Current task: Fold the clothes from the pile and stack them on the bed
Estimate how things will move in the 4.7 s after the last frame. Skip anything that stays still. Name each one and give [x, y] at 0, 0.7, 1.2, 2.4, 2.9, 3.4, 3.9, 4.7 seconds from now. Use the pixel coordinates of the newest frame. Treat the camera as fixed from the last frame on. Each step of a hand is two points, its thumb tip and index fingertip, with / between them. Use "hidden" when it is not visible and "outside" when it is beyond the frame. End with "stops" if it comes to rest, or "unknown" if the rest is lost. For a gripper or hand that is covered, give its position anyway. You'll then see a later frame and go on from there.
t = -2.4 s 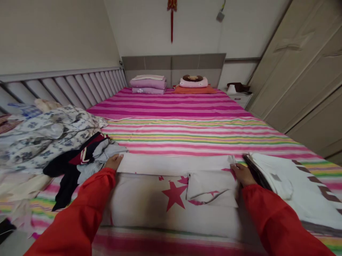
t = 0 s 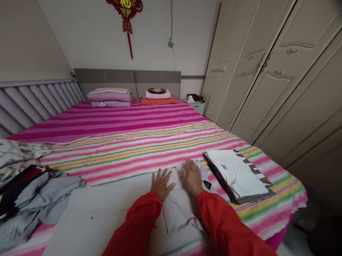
left hand: [172, 184]/[171, 172] [184, 207]/[179, 186] [191, 231]/[196, 228] [168, 220]/[170, 203] [162, 185]/[162, 175] [104, 191]/[101, 183] [116, 192]/[113, 182] unknown
right hand: [181, 169]/[184, 161] [191, 167]/[189, 168] [189, 181]/[188, 172] [172, 211]/[169, 194] [171, 187]/[171, 176] [170, 188]/[172, 176] [165, 185]/[168, 174] [175, 177]/[177, 168]

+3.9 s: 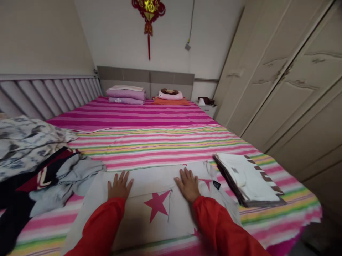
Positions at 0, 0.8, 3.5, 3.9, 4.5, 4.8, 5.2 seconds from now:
light grey T-shirt with pink stars: [158, 203] [158, 203] [169, 207] [189, 202] [189, 206] stops
right hand: [175, 178]/[178, 169] [185, 172]/[188, 165] [149, 166]/[144, 166] [159, 168]/[147, 172] [159, 171]/[152, 176] [162, 179]/[158, 178] [160, 179]/[160, 178]

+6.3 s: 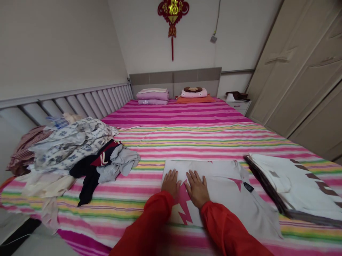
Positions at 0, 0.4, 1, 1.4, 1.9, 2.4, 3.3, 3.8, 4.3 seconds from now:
left hand: [178, 180]/[177, 171] [174, 166]/[170, 159] [169, 197]/[165, 185] [171, 211]/[164, 194] [172, 214]/[164, 193] [172, 213]/[162, 190] [204, 196]/[199, 182] [206, 200]/[201, 183] [208, 201]/[202, 183]
right hand: [185, 181]/[185, 173] [186, 181]/[186, 172] [184, 181]/[185, 173] [160, 190]/[159, 179] [171, 166]/[172, 159] [182, 193]/[183, 179] [259, 208]/[271, 204] [260, 194]/[251, 197] unknown

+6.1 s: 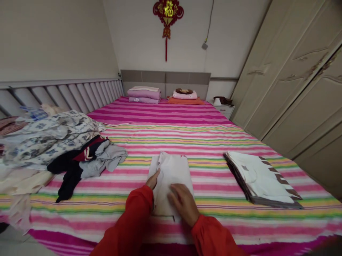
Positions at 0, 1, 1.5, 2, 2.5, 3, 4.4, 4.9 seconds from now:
right hand: [171, 195]/[168, 186] [176, 197]/[176, 182] [174, 201]/[175, 184] [176, 204]/[174, 185] [186, 181]/[183, 174] [176, 169]/[176, 162] [175, 154]/[179, 156] [174, 169]/[171, 162]

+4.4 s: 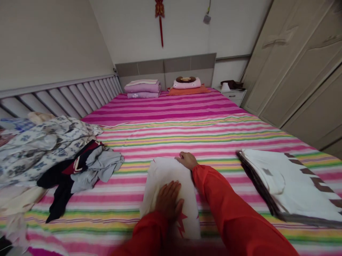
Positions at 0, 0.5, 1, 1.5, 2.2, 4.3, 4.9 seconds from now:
light grey T-shirt with pink stars: [170, 193] [170, 193] [170, 193] [170, 193] [170, 193] [198, 194] [228, 228]
left hand: [181, 199]/[181, 185] [181, 199]/[181, 185] [181, 197]/[181, 184] [185, 194]/[187, 183] [166, 165]/[164, 157] [216, 209]/[211, 178] [201, 198]/[196, 191]
right hand: [177, 156]/[182, 158] [176, 175]/[173, 166] [179, 171]/[182, 163] [188, 205]/[188, 190] [187, 206]/[188, 190] [209, 185]/[199, 186] [251, 237]/[236, 212]

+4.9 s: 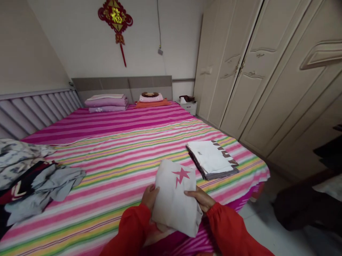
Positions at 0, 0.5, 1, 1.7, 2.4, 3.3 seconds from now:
light grey T-shirt with pink stars: [176, 197] [206, 204] [227, 155] [215, 155] [213, 158] [214, 161]
left hand: [160, 185]/[158, 182] [181, 227]/[189, 207] [213, 159]/[207, 149] [213, 161]/[209, 161] [209, 163]/[203, 165] [166, 192]/[163, 196]
right hand: [186, 193]/[181, 184] [219, 198]/[207, 184] [237, 152]/[232, 144] [223, 150]/[220, 145] [224, 148]/[224, 144] [202, 168]/[204, 159]

